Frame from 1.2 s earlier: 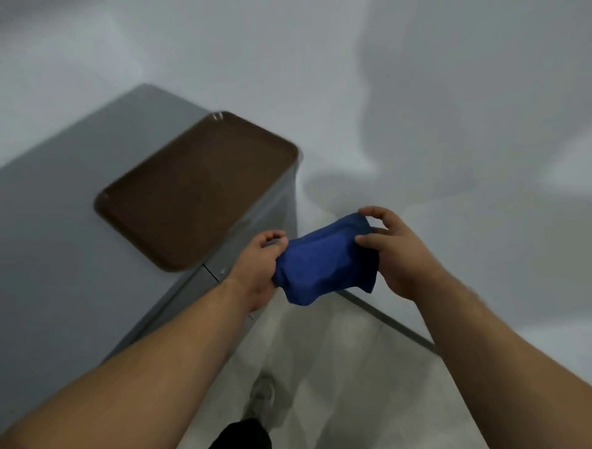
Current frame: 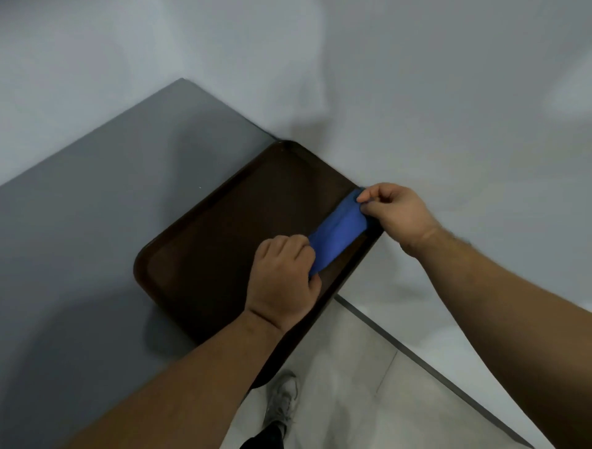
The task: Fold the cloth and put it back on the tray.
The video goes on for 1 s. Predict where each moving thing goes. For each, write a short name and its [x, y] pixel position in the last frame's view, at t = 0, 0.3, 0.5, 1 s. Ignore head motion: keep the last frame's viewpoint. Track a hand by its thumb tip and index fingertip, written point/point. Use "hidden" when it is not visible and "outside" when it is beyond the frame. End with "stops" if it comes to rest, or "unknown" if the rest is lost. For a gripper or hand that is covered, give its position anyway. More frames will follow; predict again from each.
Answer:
blue cloth: [335, 233] [347, 250] [347, 253] [320, 232]
left hand: [314, 270]/[306, 260] [335, 271]/[327, 262] [334, 271]/[322, 248] [313, 256]/[293, 228]
right hand: [366, 211]/[358, 205] [371, 226]/[369, 226] [377, 237]/[383, 235] [337, 227]/[346, 209]

